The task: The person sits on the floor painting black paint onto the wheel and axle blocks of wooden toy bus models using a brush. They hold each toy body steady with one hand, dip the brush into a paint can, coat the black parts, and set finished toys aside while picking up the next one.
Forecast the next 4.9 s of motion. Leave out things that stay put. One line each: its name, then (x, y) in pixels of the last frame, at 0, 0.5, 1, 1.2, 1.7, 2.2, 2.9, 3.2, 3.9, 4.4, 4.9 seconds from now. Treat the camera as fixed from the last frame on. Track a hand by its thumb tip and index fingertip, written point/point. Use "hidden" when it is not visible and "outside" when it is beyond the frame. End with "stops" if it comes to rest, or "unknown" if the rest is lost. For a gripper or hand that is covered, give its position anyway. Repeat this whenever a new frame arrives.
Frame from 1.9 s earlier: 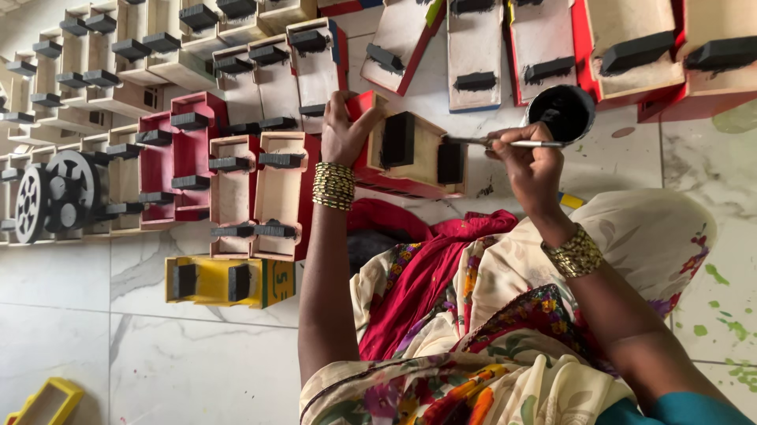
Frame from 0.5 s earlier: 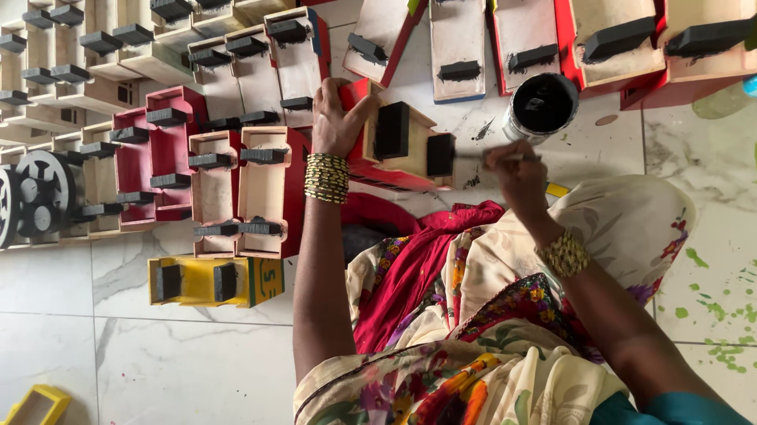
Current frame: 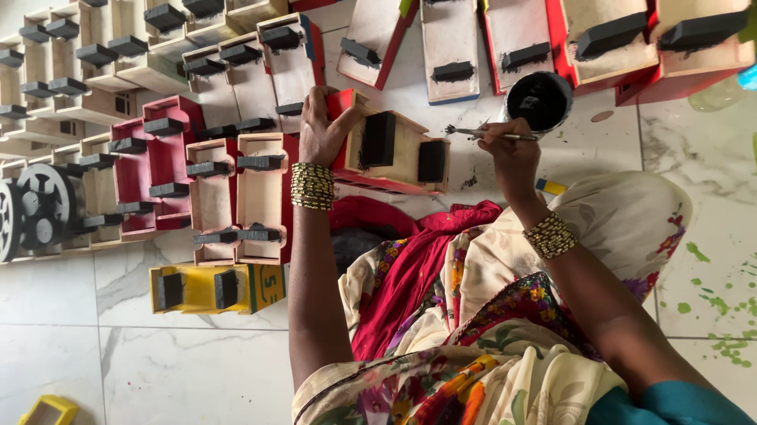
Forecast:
paintbrush: (491, 133) (516, 145) (531, 141) (516, 117) (484, 139) (484, 145) (466, 142) (469, 134) (474, 149) (464, 171) (487, 156)
red wooden toy bus: (390, 148) (363, 164) (397, 164) (395, 163) (387, 166) (381, 168) (377, 174) (377, 173) (379, 171) (386, 163) (395, 160)
left hand: (361, 112)/(335, 94) (281, 145)/(290, 142) (321, 165)/(333, 156) (322, 163)/(337, 162) (312, 167)/(314, 165) (308, 165)/(314, 165) (307, 167)/(314, 168) (307, 168)/(316, 169) (309, 168)/(315, 168) (313, 161)/(317, 160) (320, 157)/(324, 155)
right hand: (484, 142)/(492, 138) (514, 146)/(523, 143) (528, 137)/(537, 134) (513, 116)/(520, 113) (480, 137)/(486, 137) (475, 145)/(480, 143) (459, 140)/(463, 141) (458, 135)/(462, 135) (470, 151)/(473, 151) (460, 178)/(462, 176) (482, 158)/(483, 161)

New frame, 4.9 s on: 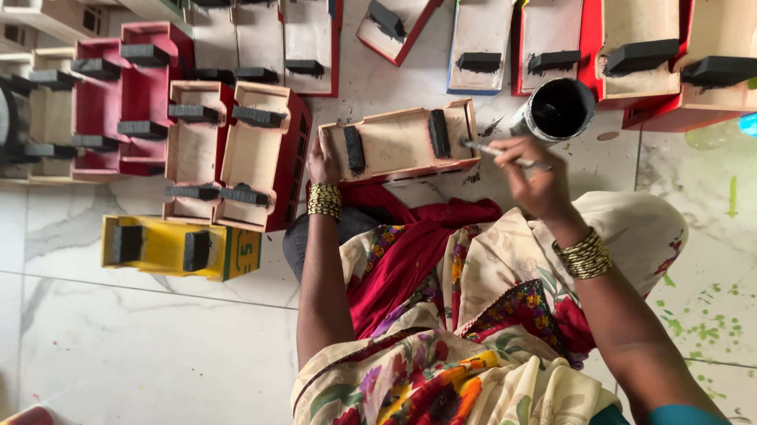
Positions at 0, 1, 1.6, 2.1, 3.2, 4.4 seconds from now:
paintbrush: (506, 155) (471, 120) (479, 156) (485, 146) (453, 128) (483, 168)
red wooden toy bus: (399, 144) (405, 142) (406, 141) (405, 142) (398, 137) (424, 139)
left hand: (322, 125)/(324, 125) (330, 125)/(330, 120) (331, 122)/(329, 119) (329, 119)/(329, 115) (349, 104)/(329, 76) (430, 108)/(418, 68)
right hand: (501, 156)/(502, 158) (468, 113)/(471, 118) (475, 153)/(477, 156) (477, 141)/(479, 143) (447, 131)/(450, 127) (465, 164)/(468, 164)

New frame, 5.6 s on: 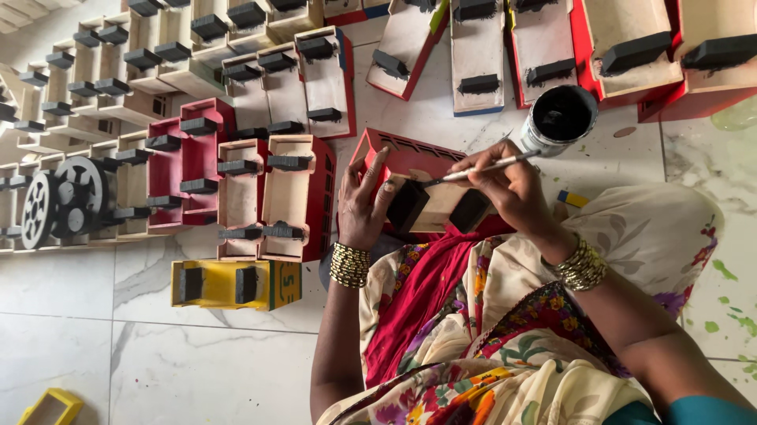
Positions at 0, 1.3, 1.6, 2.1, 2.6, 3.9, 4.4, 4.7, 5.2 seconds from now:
paintbrush: (479, 170) (560, 149) (550, 151) (546, 152) (568, 158) (538, 160) (547, 161) (537, 167) (529, 169)
red wooden toy bus: (426, 189) (400, 159) (402, 158) (424, 156) (432, 160) (433, 165) (385, 183) (274, 273) (267, 372)
left hand: (393, 187)/(381, 152) (330, 177)/(332, 169) (337, 185)/(356, 177) (384, 200)/(401, 196) (308, 219)/(321, 211) (424, 158)/(418, 157) (363, 179)/(365, 181) (247, 306)/(260, 298) (265, 390)/(274, 384)
right hand: (478, 171)/(486, 169) (560, 144)/(573, 138) (548, 146)/(560, 139) (542, 145)/(555, 140) (567, 151)/(580, 147) (537, 155)/(548, 149) (545, 156)/(557, 153) (535, 165)/(546, 160) (527, 167)/(538, 162)

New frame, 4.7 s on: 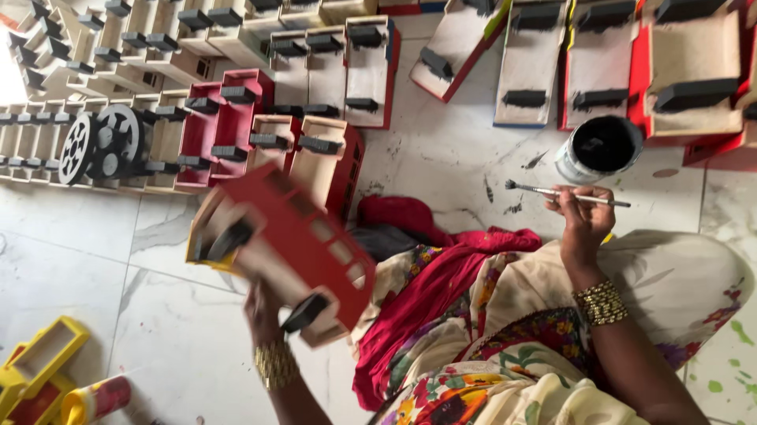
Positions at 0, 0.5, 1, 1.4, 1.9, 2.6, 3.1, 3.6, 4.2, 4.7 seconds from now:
paintbrush: (568, 195) (559, 195) (566, 197) (547, 198) (529, 202) (561, 191) (555, 186) (561, 190) (666, 158) (631, 168)
red wooden toy bus: (287, 251) (264, 344) (272, 307) (273, 288) stops
red and yellow toy truck: (460, 42) (460, 42) (460, 42) (460, 42) (464, 37) (459, 136) (467, 124) (486, 124) (492, 123) (496, 171)
left hand: (256, 278)/(269, 273) (259, 360)/(268, 356) (238, 309)/(226, 338) (399, 135)/(362, 106) (469, 89)/(403, 45) (399, 118)/(394, 126) (397, 81)/(433, 95) (451, 72)/(452, 91) (491, 126)/(464, 45) (472, 192)/(423, 148)
right hand: (567, 192)/(579, 189) (558, 193)/(570, 190) (562, 193)/(574, 190) (546, 192)/(556, 189) (527, 194)/(532, 191) (558, 190)/(567, 187) (556, 176)/(565, 174) (562, 184)/(574, 180) (667, 153)/(686, 154) (631, 159)/(652, 159)

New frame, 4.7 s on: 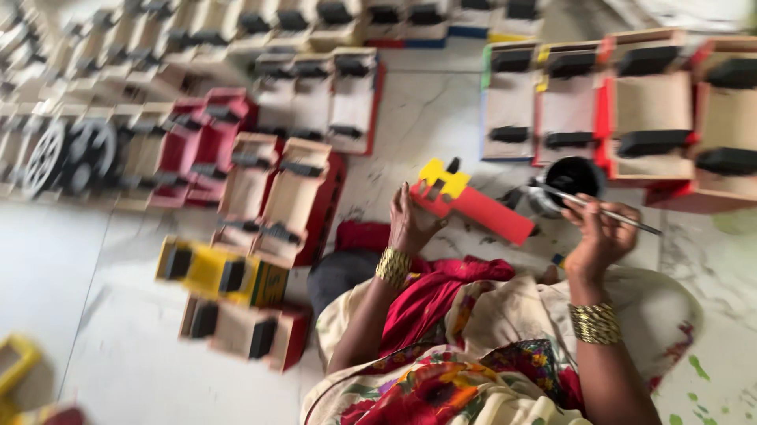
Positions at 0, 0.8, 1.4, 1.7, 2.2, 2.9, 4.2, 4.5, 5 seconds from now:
paintbrush: (595, 208) (581, 215) (575, 219) (552, 217) (589, 221) (574, 217) (586, 215) (579, 214) (575, 215)
red wooden toy bus: (242, 331) (238, 327) (230, 345) (189, 324) (371, 89) (405, 83) (396, 84) stops
left hand: (448, 221)/(402, 177) (279, 303)/(218, 367) (251, 327)/(196, 368) (220, 329)/(199, 331) (346, 139)/(293, 126) (420, 135)/(360, 90) (442, 169)/(423, 160) (437, 194)/(425, 183) (469, 223)/(443, 183)
right hand: (595, 199)/(614, 201) (578, 209)/(594, 209) (566, 215)/(579, 214) (553, 215)/(564, 213) (586, 218)/(599, 219) (576, 217)/(588, 215) (587, 205)/(602, 206) (585, 209)/(601, 211) (582, 209)/(596, 210)

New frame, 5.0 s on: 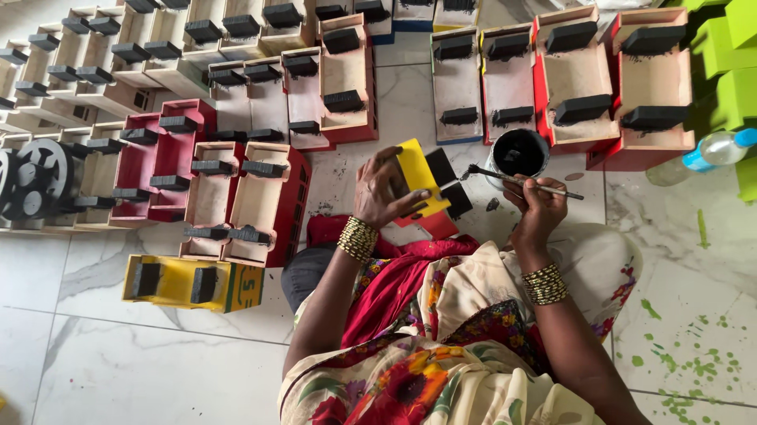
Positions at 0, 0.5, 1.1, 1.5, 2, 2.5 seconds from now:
paintbrush: (525, 183) (552, 183) (475, 161) (479, 158) (460, 169) (447, 187)
red and yellow toy truck: (422, 189) (413, 173) (408, 167) (415, 166) (409, 166) (396, 166)
left hand: (429, 201)/(401, 166) (418, 203)/(395, 130) (411, 159)/(391, 129) (412, 143)/(405, 129) (406, 148)/(403, 136) (389, 148)/(386, 136)
right hand: (531, 177)/(543, 176) (556, 181)/(571, 180) (464, 158)/(472, 156) (470, 157)/(476, 156) (450, 166)/(455, 164) (446, 187)/(448, 185)

